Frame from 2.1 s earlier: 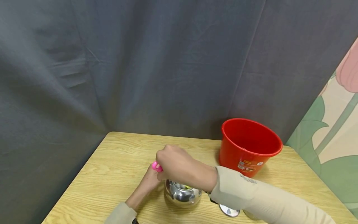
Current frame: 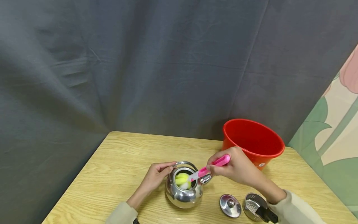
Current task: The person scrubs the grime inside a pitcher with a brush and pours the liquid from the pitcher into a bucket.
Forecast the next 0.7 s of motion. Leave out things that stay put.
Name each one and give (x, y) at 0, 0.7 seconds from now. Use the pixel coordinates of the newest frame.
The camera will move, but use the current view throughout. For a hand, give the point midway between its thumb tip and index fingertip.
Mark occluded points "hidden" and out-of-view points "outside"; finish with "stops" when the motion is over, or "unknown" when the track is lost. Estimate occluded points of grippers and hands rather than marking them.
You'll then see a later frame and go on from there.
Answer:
right hand: (212, 169) (216, 161)

